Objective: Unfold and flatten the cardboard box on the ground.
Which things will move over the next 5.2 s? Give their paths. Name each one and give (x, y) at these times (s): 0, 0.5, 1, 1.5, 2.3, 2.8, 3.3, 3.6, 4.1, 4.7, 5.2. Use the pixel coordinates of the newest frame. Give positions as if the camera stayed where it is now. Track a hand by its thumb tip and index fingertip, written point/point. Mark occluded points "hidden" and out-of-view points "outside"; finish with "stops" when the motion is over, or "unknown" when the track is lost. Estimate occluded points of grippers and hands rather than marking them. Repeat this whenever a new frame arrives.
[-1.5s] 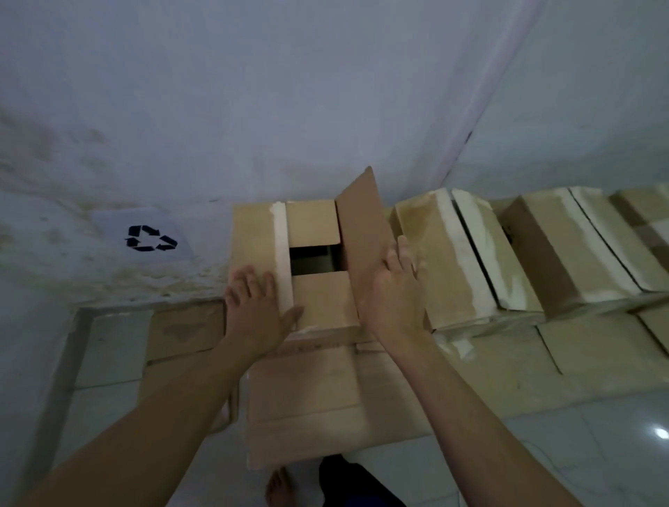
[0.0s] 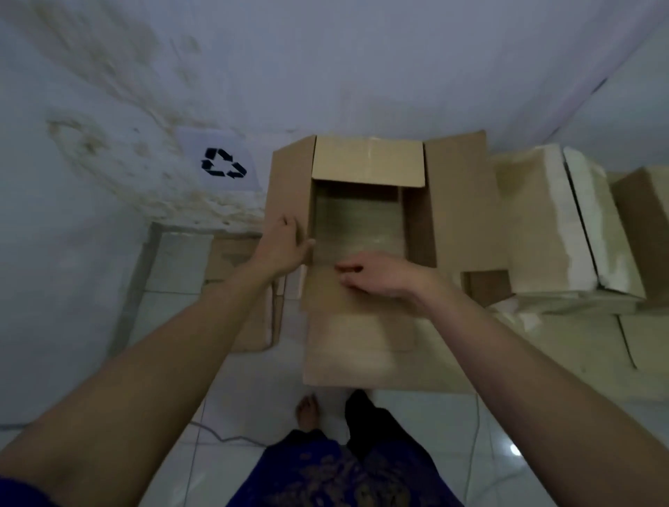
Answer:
brown cardboard box with white label: (361, 230) (365, 226) (367, 219) (368, 216) (369, 213) (373, 215) (373, 216) (364, 193) (375, 113) (402, 234) (389, 251)
left hand: (315, 239)/(294, 225) (315, 219)/(299, 184) (315, 192)/(309, 137) (314, 186)/(307, 138) (411, 249)/(401, 220) (446, 259)/(424, 262) (425, 256)/(409, 253) (409, 214)/(390, 218) (386, 61)/(378, 91) (349, 209)/(366, 219) (367, 230)/(333, 196)
right hand: (341, 278)/(338, 266) (356, 249)/(356, 225) (369, 164)/(355, 141) (356, 152)/(354, 142) (443, 251)/(453, 237) (454, 252)/(447, 261) (434, 254)/(437, 263) (432, 224)/(442, 212) (464, 85)/(486, 50) (414, 205)/(446, 157) (450, 237)/(459, 176)

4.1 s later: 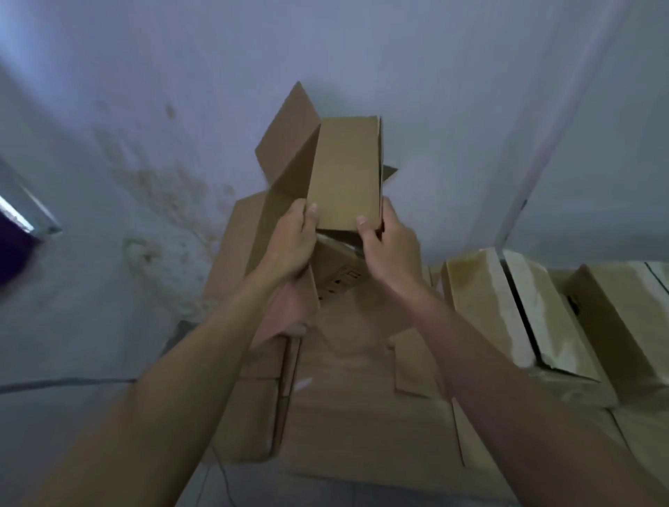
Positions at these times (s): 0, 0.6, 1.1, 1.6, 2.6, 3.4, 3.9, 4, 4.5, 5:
brown cardboard box with white label: (314, 230) (347, 307) (341, 322) (335, 319) (336, 322) (331, 321) (286, 293) (269, 292) (177, 318) (158, 343)
left hand: (315, 204)/(317, 218) (306, 291)/(323, 300) (316, 305)/(298, 283) (259, 302)/(248, 289) (280, 308)/(269, 306) (277, 306)/(270, 302) (215, 277)/(211, 256) (196, 278)/(191, 257) (89, 310)/(87, 287) (95, 336)/(98, 316)
right hand: (361, 214)/(381, 195) (341, 286)/(367, 255) (384, 313)/(381, 268) (344, 335)/(348, 300) (351, 336)/(352, 313) (378, 314)/(396, 287) (334, 289)/(350, 261) (316, 286)/(336, 256) (219, 313)/(233, 278) (205, 338)/(215, 310)

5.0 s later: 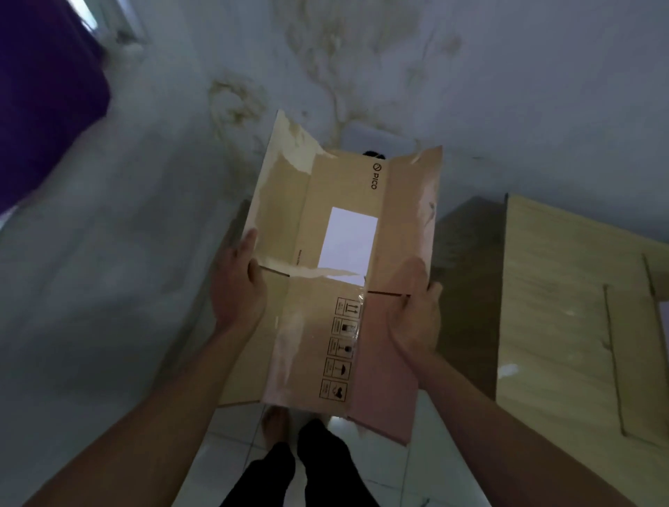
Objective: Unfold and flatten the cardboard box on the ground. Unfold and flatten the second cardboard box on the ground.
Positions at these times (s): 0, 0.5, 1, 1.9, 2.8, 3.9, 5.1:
brown cardboard box with white label: (329, 282) (316, 285) (320, 294) (319, 293) (313, 296) stops
brown cardboard box with white label: (646, 355) (646, 355) (646, 355) (646, 355) (646, 355) (646, 355) (668, 342)
left hand: (251, 260)/(249, 228) (275, 267)/(276, 252) (287, 296)/(281, 279) (296, 359)/(307, 322) (291, 335)/(294, 314) (435, 382)/(437, 339) outside
right hand: (409, 297)/(423, 259) (363, 295)/(366, 276) (345, 310)/(358, 295) (306, 364)/(315, 327) (304, 341)/(309, 327) (499, 413)/(498, 377) outside

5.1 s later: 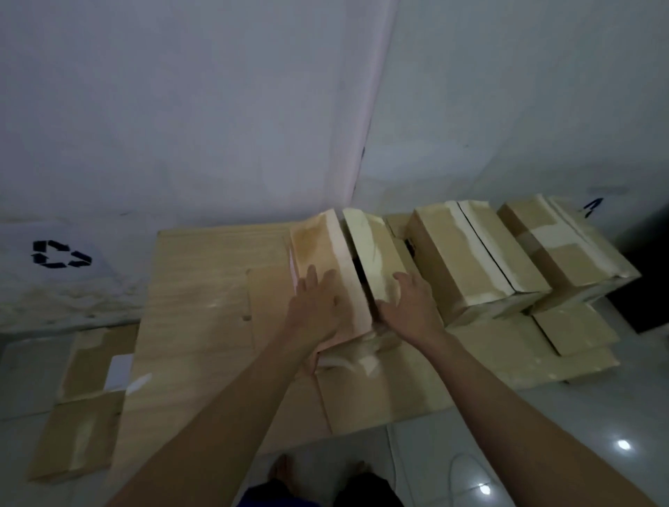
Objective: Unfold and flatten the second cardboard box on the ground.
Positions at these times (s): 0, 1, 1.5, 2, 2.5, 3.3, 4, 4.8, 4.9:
brown cardboard box with white label: (350, 287) (326, 292) (326, 292) (350, 289) (350, 282) (325, 295) (322, 287) (315, 275) (315, 276)
left hand: (336, 296)/(329, 271) (317, 317)/(296, 288) (313, 319)/(299, 289) (319, 316)/(299, 288) (333, 312)/(302, 286) (258, 324)/(250, 315) (264, 284)/(253, 259) (269, 255)/(248, 229) (266, 257)/(247, 231)
right hand: (379, 303)/(394, 281) (323, 319)/(366, 276) (330, 326)/(322, 307) (391, 303)/(392, 292) (356, 321)/(352, 292) (314, 311)/(332, 323) (325, 283)/(318, 259) (312, 219)/(302, 213) (309, 215)/(306, 223)

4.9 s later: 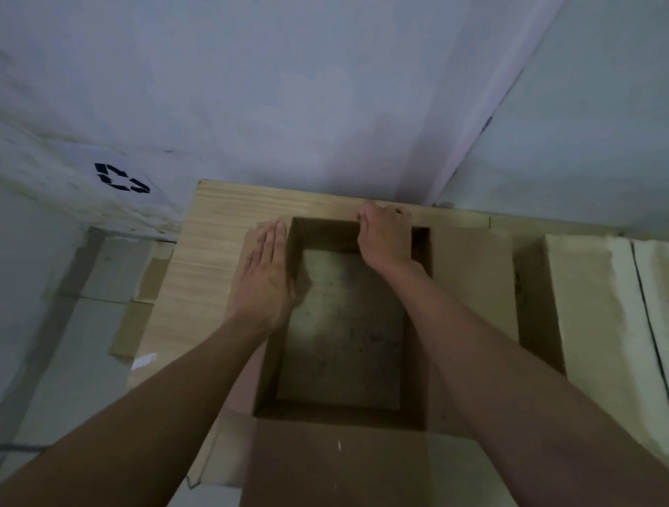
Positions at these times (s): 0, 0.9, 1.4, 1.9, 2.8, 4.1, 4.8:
brown cardboard box with white label: (348, 319) (291, 330) (291, 327) (279, 318) (151, 435) (228, 407) (257, 336)
left hand: (291, 270)/(276, 226) (393, 368)/(386, 312) (380, 365)/(370, 306) (382, 293)/(326, 205) outside/(17, 167) (244, 330)/(216, 263) (206, 330)/(203, 318)
right hand: (369, 215)/(363, 222) (407, 349)/(421, 337) (395, 366)/(389, 364) (380, 329)/(421, 266) outside/(163, 219) (257, 451)/(284, 395) (319, 342)/(366, 308)

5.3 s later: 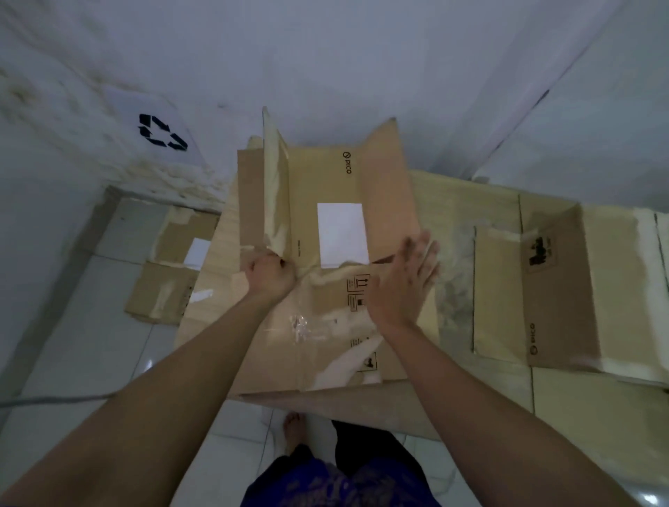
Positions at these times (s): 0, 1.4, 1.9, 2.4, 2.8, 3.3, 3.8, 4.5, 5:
brown cardboard box with white label: (332, 270) (321, 305) (240, 236) (70, 224) outside outside (90, 231) (182, 266) (188, 267)
left hand: (284, 261)/(286, 274) (269, 295)/(221, 264) (150, 207)/(46, 152) outside outside outside (49, 226)/(36, 197) (155, 264)/(151, 247) (162, 265)/(157, 251)
right hand: (384, 277)/(415, 240) (355, 310)/(423, 270) (303, 240)/(401, 179) (133, 218)/(239, 145) (6, 233)/(112, 184) (6, 214)/(92, 182) (112, 245)/(160, 215) (191, 281)/(219, 265) (200, 283)/(225, 270)

